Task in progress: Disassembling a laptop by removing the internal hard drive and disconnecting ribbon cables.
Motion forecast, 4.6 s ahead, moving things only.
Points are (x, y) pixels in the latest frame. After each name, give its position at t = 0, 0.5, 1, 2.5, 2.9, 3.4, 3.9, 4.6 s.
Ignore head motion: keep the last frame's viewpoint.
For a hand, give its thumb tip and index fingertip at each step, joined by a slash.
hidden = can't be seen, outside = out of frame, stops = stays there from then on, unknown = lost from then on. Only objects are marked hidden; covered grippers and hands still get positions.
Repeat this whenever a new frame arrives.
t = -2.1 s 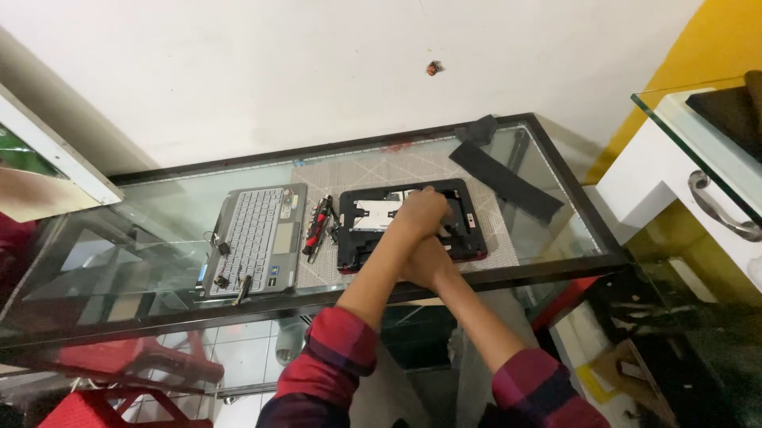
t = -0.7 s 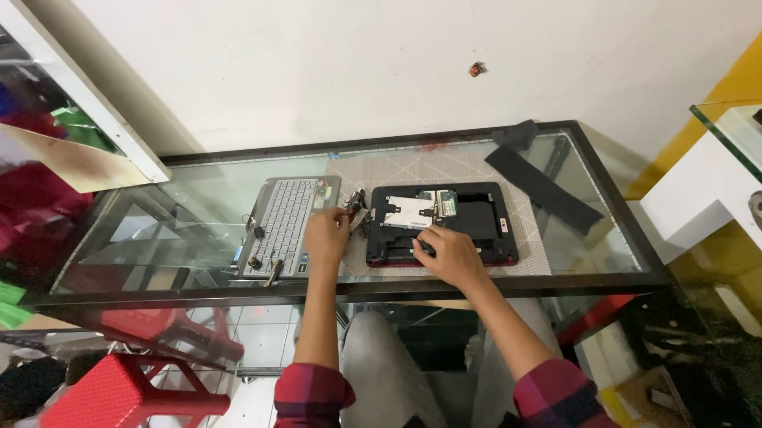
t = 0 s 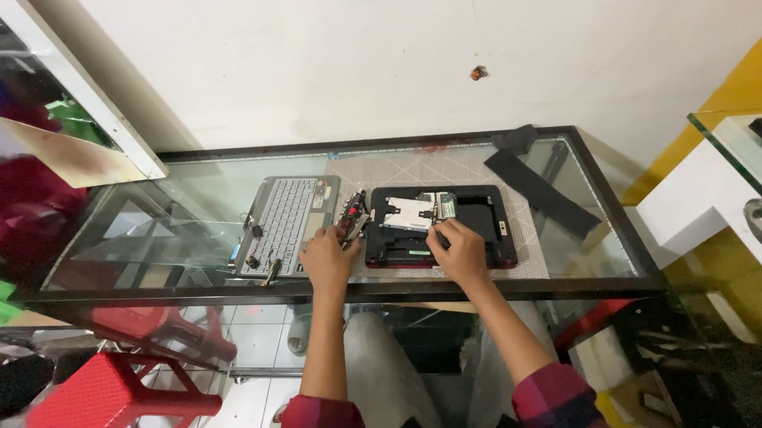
left hand: (356, 242)/(343, 240) (357, 233)/(342, 227) (415, 243)/(411, 198) (413, 208)/(406, 201) (393, 195)/(411, 196) (427, 218)/(420, 202) (425, 223)/(399, 197) (416, 226)/(397, 206)

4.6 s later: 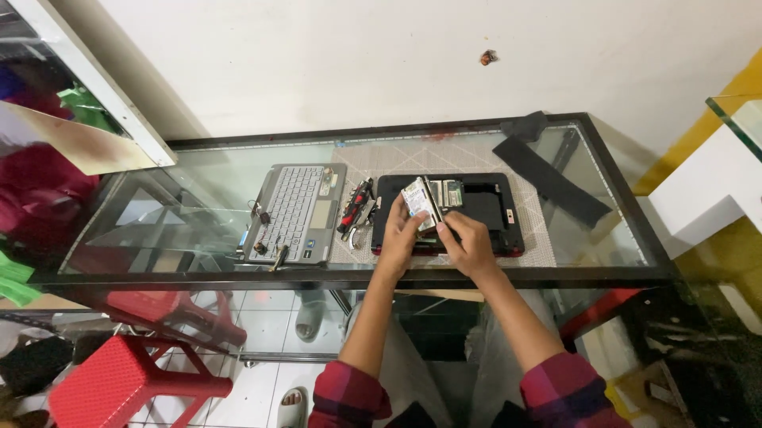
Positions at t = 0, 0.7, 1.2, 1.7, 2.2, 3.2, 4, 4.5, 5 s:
2.5-inch hard drive in metal caddy: (420, 202) (403, 214) (410, 215) (415, 217) (415, 217) (408, 218) (407, 218) (410, 220) (413, 217)
small black brush: (454, 234) (454, 227) (464, 213) (448, 215) (439, 213) (423, 211) (416, 214) (430, 215) (436, 219)
left hand: (422, 214)/(403, 194) (399, 205)/(409, 198) (392, 199)/(411, 199) (385, 194)/(410, 207) (389, 194)/(411, 205) (399, 183)/(406, 201) (394, 189)/(404, 203) (397, 191)/(417, 202) (393, 184)/(411, 201)
right hand: (437, 224)/(441, 236) (448, 214)/(449, 226) (456, 203)/(469, 197) (437, 214)/(441, 195) (426, 207)/(422, 204) (412, 202)/(406, 199) (403, 205)/(398, 203) (421, 206)/(417, 203) (429, 209)/(422, 204)

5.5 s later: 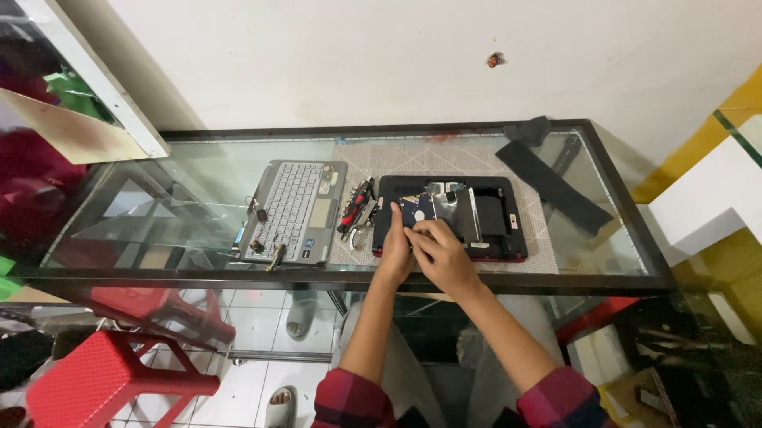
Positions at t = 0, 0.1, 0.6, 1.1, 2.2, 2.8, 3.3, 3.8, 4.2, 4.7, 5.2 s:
small black brush: (425, 248) (431, 247) (426, 251) (438, 249) hidden hidden hidden (444, 224) (450, 231) (456, 212) (447, 230)
left hand: (400, 200)/(411, 221) (397, 184)/(409, 209) (401, 194)/(412, 217) (397, 185)/(419, 205) (389, 206)/(406, 213) (394, 196)/(406, 202) (393, 197)/(411, 205) (390, 193)/(411, 201) (394, 194)/(414, 205) (389, 200)/(410, 206) (386, 191)/(411, 199)
right hand: (411, 236)/(399, 232) (422, 237)/(412, 232) (416, 235)/(407, 228) (429, 239)/(423, 232) (492, 201)/(477, 197) (446, 200)/(452, 197) (474, 199)/(463, 174) (430, 215)/(428, 215) (441, 223)/(436, 220) (452, 203)/(446, 198) (439, 220)/(434, 217)

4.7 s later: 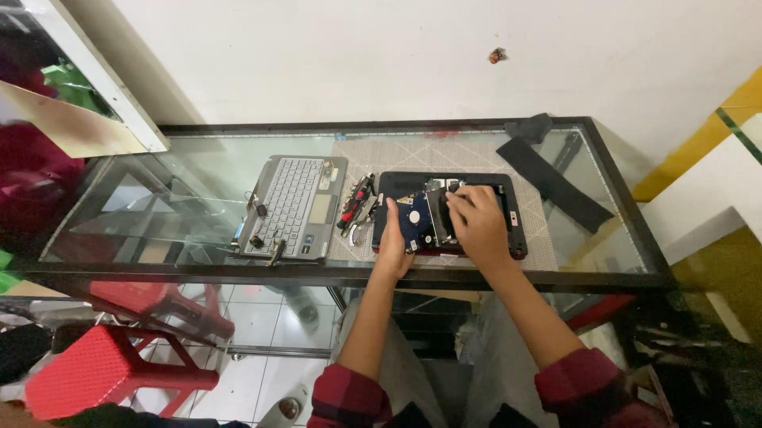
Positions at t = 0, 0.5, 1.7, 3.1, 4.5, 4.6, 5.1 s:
small black brush: (456, 209) (447, 227) (451, 248) (471, 237) (465, 236) (466, 245) (463, 224)
left hand: (389, 196)/(410, 202) (386, 188)/(411, 196) (374, 195)/(416, 197) stops
right hand: (452, 200)/(446, 195) (439, 217)/(434, 214) (443, 242)/(438, 238) (463, 228)/(459, 224) (458, 228)/(454, 226) (460, 237)/(457, 236) (457, 215)/(453, 212)

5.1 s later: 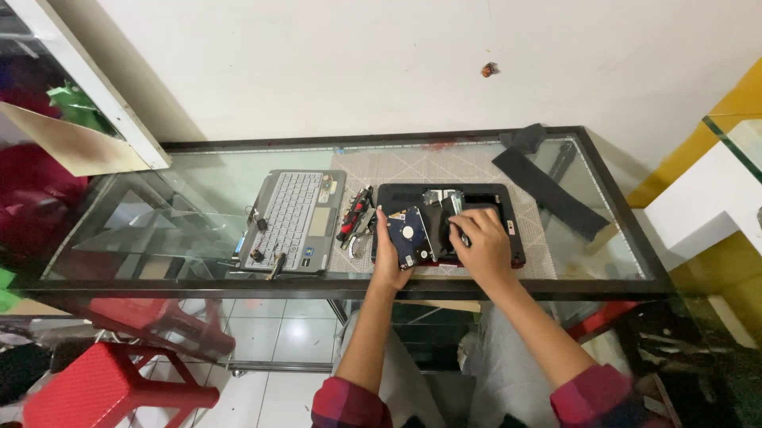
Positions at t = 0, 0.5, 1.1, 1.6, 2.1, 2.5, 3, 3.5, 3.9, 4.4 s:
2.5-inch hard drive in metal caddy: (412, 235) (411, 234) (407, 231) (406, 229) (424, 221) (419, 227) (419, 234) stops
small black brush: (461, 234) (441, 249) (422, 273) (416, 271) (466, 252) (467, 254) (448, 221) (450, 232) (441, 258) (446, 267)
left hand: (373, 206)/(419, 208) (374, 205)/(421, 208) (371, 211)/(417, 211) (366, 209)/(418, 208) (414, 230)/(408, 212) (417, 221)/(413, 207) (422, 227)/(417, 208) stops
right hand: (455, 225)/(450, 222) (433, 240)/(430, 239) (412, 263)/(408, 261) (408, 270)/(406, 258) (444, 241)/(449, 233) (457, 247)/(456, 234) (431, 215)/(428, 206) (438, 221)/(433, 215) (433, 253)/(427, 249) (435, 263)/(430, 260)

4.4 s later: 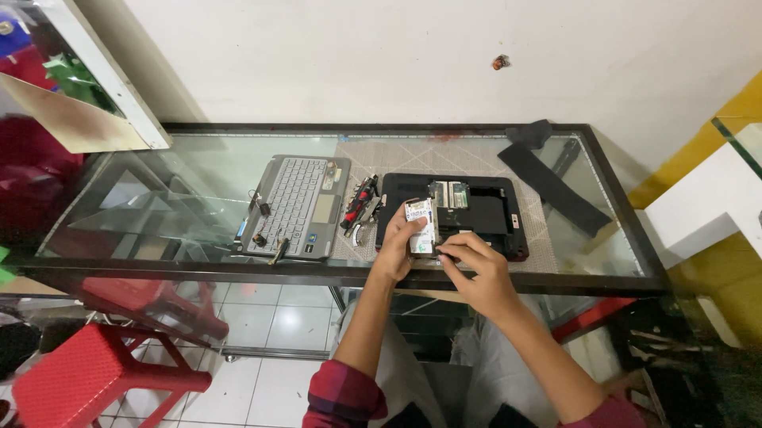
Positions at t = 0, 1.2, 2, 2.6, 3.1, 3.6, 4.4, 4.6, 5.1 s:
2.5-inch hard drive in metal caddy: (420, 227) (425, 216) (427, 218) (431, 218) (444, 215) (446, 220) (446, 227) (443, 227) (454, 224)
small black brush: (452, 257) (462, 241) (447, 256) (464, 236) (476, 224) (462, 244) (475, 237) (467, 243) (492, 223)
left hand: (426, 218)/(424, 198) (413, 209)/(412, 201) (415, 213)/(421, 206) (443, 223)/(438, 201) (453, 225)/(453, 212) (454, 230)/(462, 216) (455, 231)/(461, 215) (454, 232)/(461, 219) (458, 231)/(466, 218)
right hand: (442, 252)/(437, 250) (462, 244)/(463, 241) (442, 247)/(440, 245) (457, 226)/(453, 216) (465, 207)/(462, 199) (454, 228)/(445, 220) (468, 224)/(460, 215) (461, 228)/(448, 221) (486, 208)/(477, 203)

